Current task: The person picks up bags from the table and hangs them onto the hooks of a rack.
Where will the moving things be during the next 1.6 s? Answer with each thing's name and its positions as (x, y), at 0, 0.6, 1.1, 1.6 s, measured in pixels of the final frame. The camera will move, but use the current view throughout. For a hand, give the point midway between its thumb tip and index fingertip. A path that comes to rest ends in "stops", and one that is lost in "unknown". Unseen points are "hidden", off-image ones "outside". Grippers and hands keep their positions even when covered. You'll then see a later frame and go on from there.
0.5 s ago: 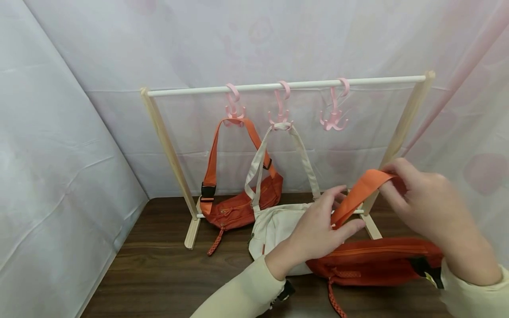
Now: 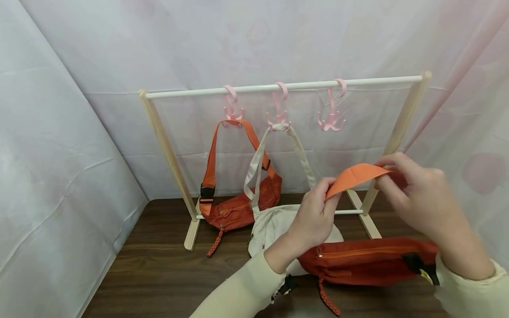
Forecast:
orange waist bag: (364, 261) (348, 244) (331, 224) (332, 214)
left hand: (344, 188) (329, 163) (322, 152) (310, 141)
right hand: (379, 170) (373, 158) (364, 145) (357, 142)

